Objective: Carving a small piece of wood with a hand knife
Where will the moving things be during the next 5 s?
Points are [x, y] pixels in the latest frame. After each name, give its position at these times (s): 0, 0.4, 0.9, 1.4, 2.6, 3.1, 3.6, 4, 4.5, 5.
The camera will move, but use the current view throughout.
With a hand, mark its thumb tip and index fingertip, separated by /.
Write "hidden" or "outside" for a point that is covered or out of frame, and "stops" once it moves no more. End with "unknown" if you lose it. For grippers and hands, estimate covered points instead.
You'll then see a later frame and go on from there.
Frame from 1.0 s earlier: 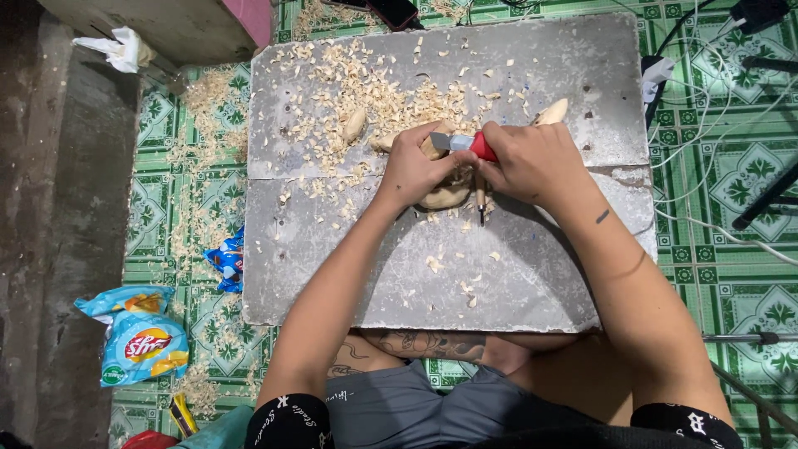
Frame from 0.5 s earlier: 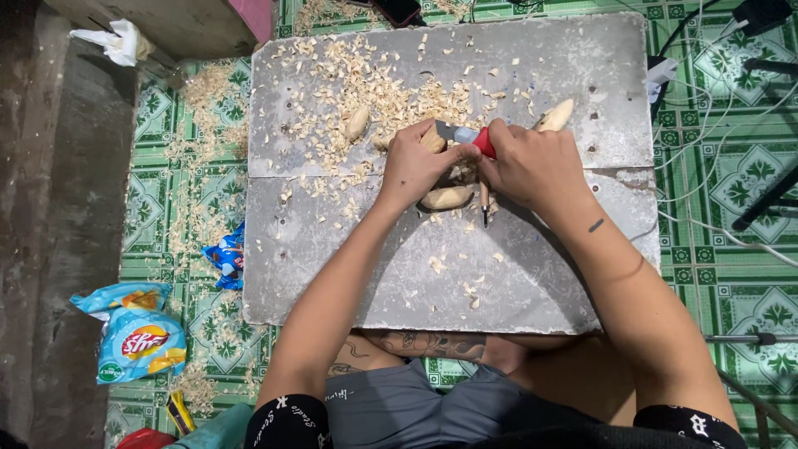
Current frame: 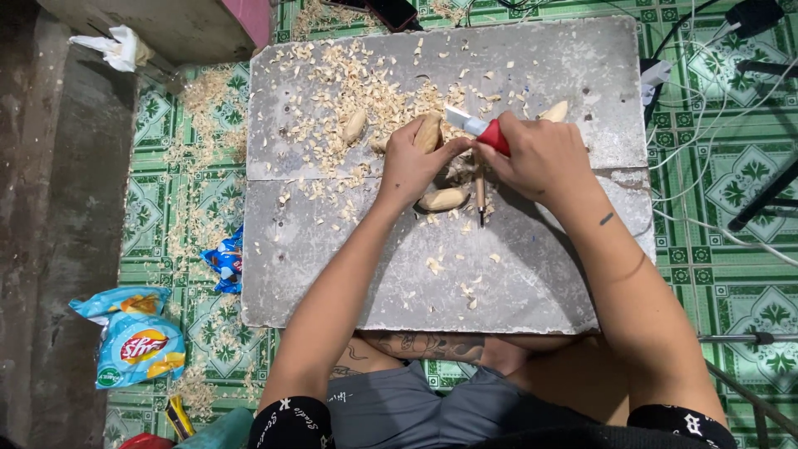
red-handled carving knife: [486, 132] [475, 147] [477, 147] [477, 141] [474, 147] [480, 134] [474, 142] [471, 151] [471, 148] [489, 124]
left hand: [472, 141]/[435, 152] [475, 153]/[450, 152] [476, 152]/[446, 157] [477, 145]/[438, 155] [474, 157]/[442, 159] [470, 141]/[434, 154] [469, 144]/[432, 147] [474, 162]/[449, 157] [471, 158]/[435, 160] [467, 138]/[424, 150]
right hand: [483, 151]/[512, 140] [476, 171]/[497, 153] [479, 167]/[503, 148] [477, 158]/[505, 147] [479, 166]/[500, 153] [477, 154]/[504, 148] [476, 162]/[496, 149] [472, 171]/[490, 155] [477, 169]/[497, 155] [481, 139]/[513, 134]

